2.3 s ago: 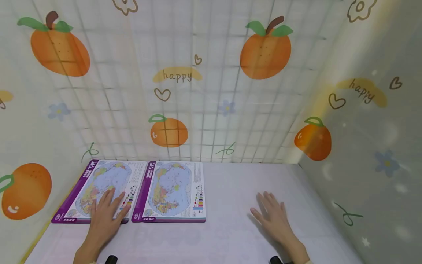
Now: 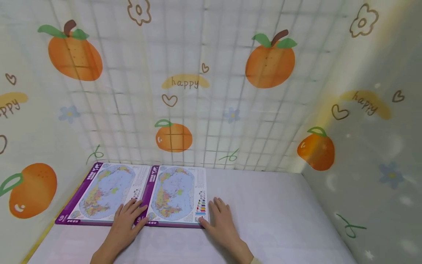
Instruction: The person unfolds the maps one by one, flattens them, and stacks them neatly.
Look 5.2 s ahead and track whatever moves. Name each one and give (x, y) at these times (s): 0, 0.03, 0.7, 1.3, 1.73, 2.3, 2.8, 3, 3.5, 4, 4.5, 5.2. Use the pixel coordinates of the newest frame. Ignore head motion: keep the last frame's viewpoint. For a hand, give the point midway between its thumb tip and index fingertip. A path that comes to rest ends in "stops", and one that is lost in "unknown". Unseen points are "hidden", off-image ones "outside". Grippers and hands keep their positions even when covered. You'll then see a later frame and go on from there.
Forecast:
purple-edged folding world map: (174, 195) (174, 195) (174, 195) (175, 194) (176, 194) (175, 195) (176, 193) (178, 192) (184, 190) (192, 189) (199, 188) (211, 186)
right hand: (219, 207) (218, 207) (217, 207) (219, 206) (218, 205) (219, 204) (221, 203) (223, 204) (232, 209) (242, 209) (253, 208) (269, 209)

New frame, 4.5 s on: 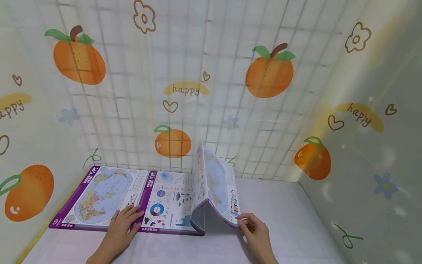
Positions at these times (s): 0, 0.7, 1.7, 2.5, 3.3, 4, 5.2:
purple-edged folding world map: (196, 194) (208, 192) (219, 192) (224, 195) (228, 197) (230, 200) (230, 203)
right hand: (250, 215) (266, 216) (283, 217) (298, 218) (310, 218) (318, 221) (323, 232)

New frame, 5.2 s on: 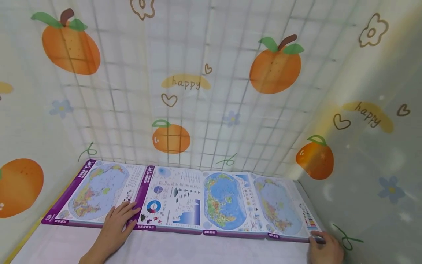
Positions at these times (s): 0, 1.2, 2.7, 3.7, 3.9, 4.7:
left hand: (156, 211) (156, 211) (145, 203) (126, 203) (121, 203) (103, 203)
right hand: (322, 232) (323, 233) (284, 218) (245, 212) (234, 212) (190, 210)

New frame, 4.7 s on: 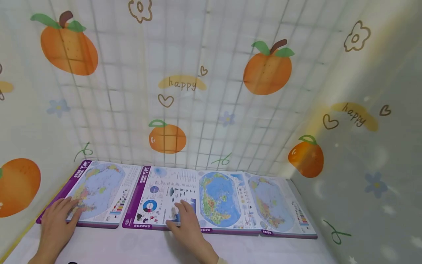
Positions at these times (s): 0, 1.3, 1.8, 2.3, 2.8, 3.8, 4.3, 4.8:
purple-edged folding world map: (94, 193) (94, 193) (94, 193) (94, 193) (95, 193) (99, 195) (110, 195) (121, 195)
left hand: (99, 202) (78, 205) (77, 206) (79, 206) (82, 205) (85, 207) (98, 205) (110, 205)
right hand: (186, 209) (147, 216) (131, 223) (128, 226) (127, 226) (135, 226) (146, 225) (158, 225)

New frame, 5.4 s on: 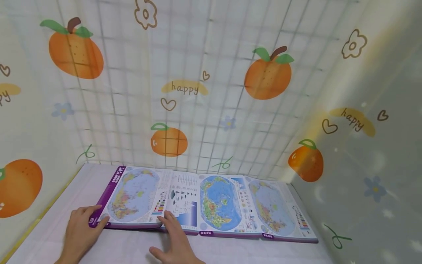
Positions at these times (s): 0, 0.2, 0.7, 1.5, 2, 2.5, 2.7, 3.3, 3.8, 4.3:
purple-edged folding world map: (133, 195) (136, 196) (142, 196) (150, 197) (156, 198) (159, 199) (161, 199) (164, 199) stops
left hand: (124, 209) (127, 209) (133, 209) (143, 211) (147, 212) (150, 212) (152, 212) (155, 213) (153, 214) (151, 215)
right hand: (170, 227) (173, 227) (179, 228) (190, 229) unknown

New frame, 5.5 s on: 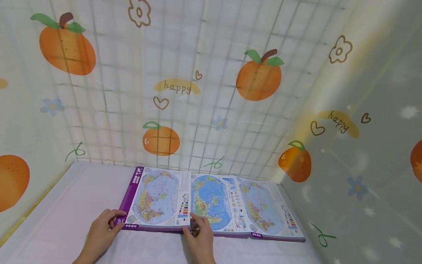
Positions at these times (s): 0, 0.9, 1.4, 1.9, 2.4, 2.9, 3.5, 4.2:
purple-edged folding world map: (156, 197) (156, 197) (158, 196) (165, 194) (171, 193) (178, 193) (187, 193) (197, 193)
right hand: (201, 215) (201, 215) (204, 214) (211, 213) (220, 213) (229, 214) (243, 215) (257, 218)

